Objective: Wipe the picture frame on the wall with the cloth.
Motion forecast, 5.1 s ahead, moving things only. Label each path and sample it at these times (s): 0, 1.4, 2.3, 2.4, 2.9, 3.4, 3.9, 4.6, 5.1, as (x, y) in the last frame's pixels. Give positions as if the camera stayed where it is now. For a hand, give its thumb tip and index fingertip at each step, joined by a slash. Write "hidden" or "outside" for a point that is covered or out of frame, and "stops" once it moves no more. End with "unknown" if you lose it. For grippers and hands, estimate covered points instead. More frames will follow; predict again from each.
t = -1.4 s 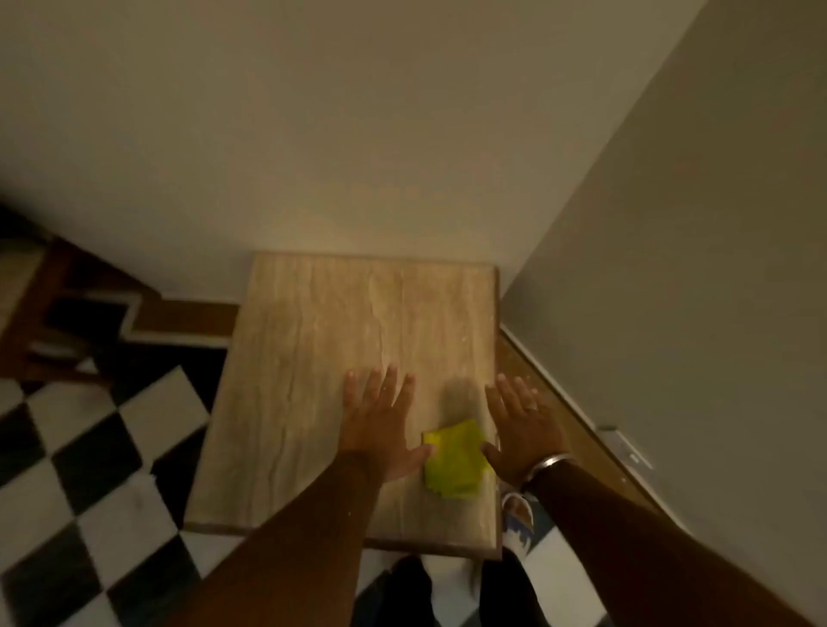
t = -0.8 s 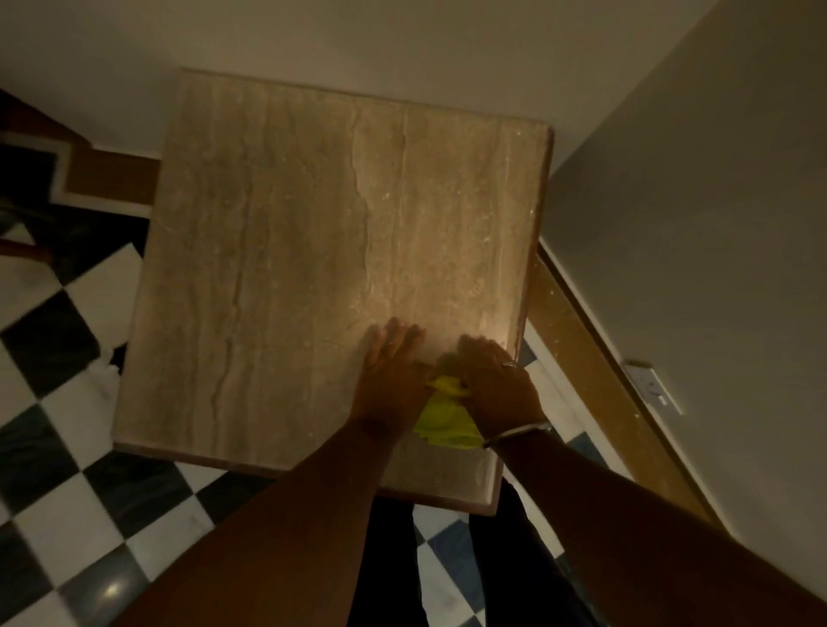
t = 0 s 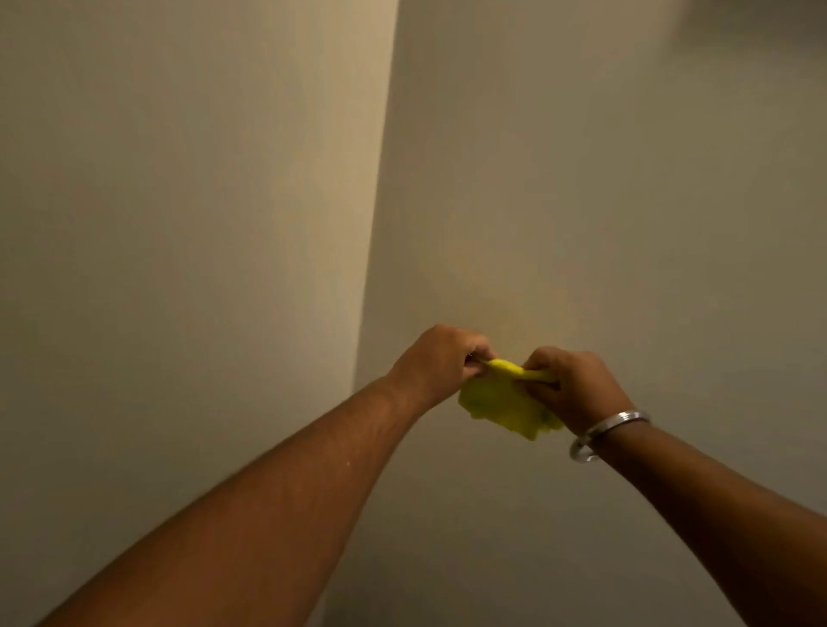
yellow cloth: (509, 398) outside outside outside outside outside outside outside outside
left hand: (486, 365)/(494, 355) outside outside outside outside outside outside outside outside
right hand: (527, 384)/(530, 377) outside outside outside outside outside outside outside outside

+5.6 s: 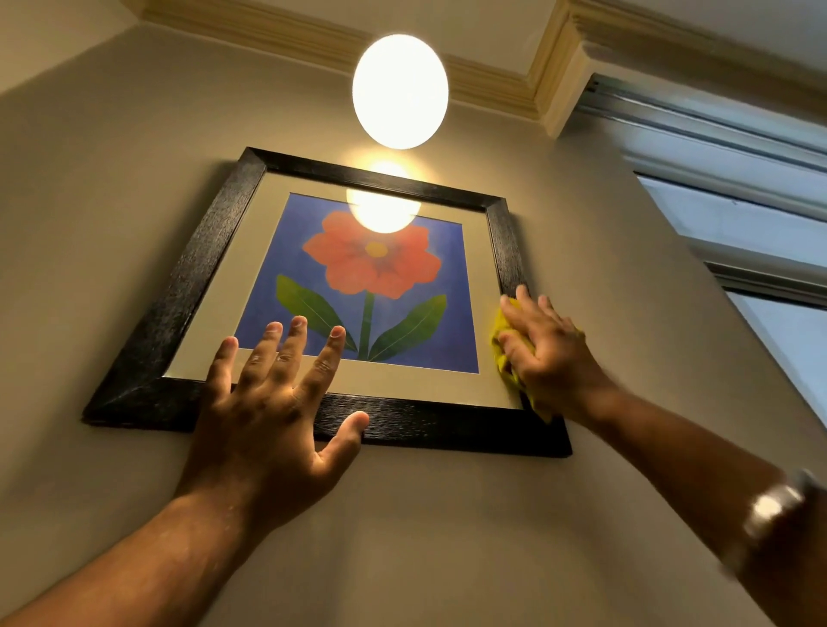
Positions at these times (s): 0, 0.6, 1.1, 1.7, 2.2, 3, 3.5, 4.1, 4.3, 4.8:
yellow cloth: (510, 343) (533, 410) (518, 293) (515, 299) (483, 393) (412, 355) (474, 311) (368, 351) (351, 363) (359, 368)
left hand: (360, 415)/(338, 330) (361, 415)/(337, 328) (358, 415)/(332, 330) (359, 415)/(333, 334) (358, 420)/(316, 324) (328, 435)/(294, 340) (297, 439)/(258, 345) (299, 472)/(248, 346) (321, 494)/(298, 367) (348, 468)/(328, 399)
right hand: (500, 325)/(505, 284) (513, 446)/(517, 384) (519, 315)/(508, 276) (519, 329)/(512, 292) (460, 429)/(438, 387) (375, 384)/(359, 350) (418, 328)/(406, 295) (311, 368)/(313, 304) (339, 365)/(330, 292) (421, 338)/(444, 293)

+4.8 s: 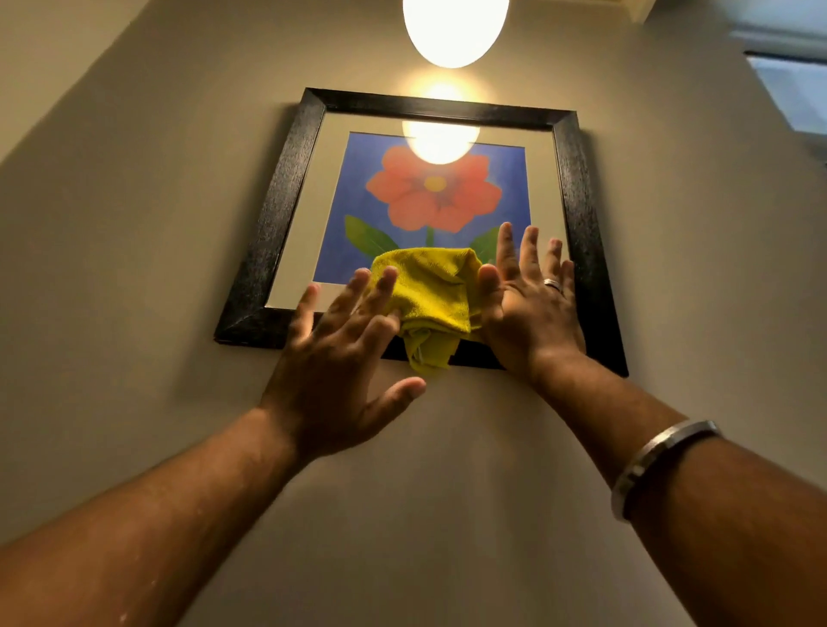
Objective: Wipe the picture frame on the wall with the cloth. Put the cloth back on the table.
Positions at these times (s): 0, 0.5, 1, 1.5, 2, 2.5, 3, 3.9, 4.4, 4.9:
yellow cloth: (428, 297) (440, 304) (319, 320) (285, 238) (265, 287) (372, 328) (371, 323) (371, 346) (131, 445) hidden
left hand: (424, 379)/(402, 325) (418, 302)/(403, 261) (316, 335)/(305, 276) (285, 249)/(283, 198) (264, 292)/(261, 232) (383, 355)/(392, 299) (362, 324)/(385, 275) (356, 338)/(377, 287) (146, 415)/(138, 385) unknown
right hand: (483, 268)/(505, 223) (499, 263)/(516, 219) (477, 275)/(493, 229) (471, 278)/(487, 236) (468, 277)/(483, 237) (474, 278)/(481, 237) (487, 282)/(487, 236) (393, 295)/(423, 320) (190, 396)/(212, 355) unknown

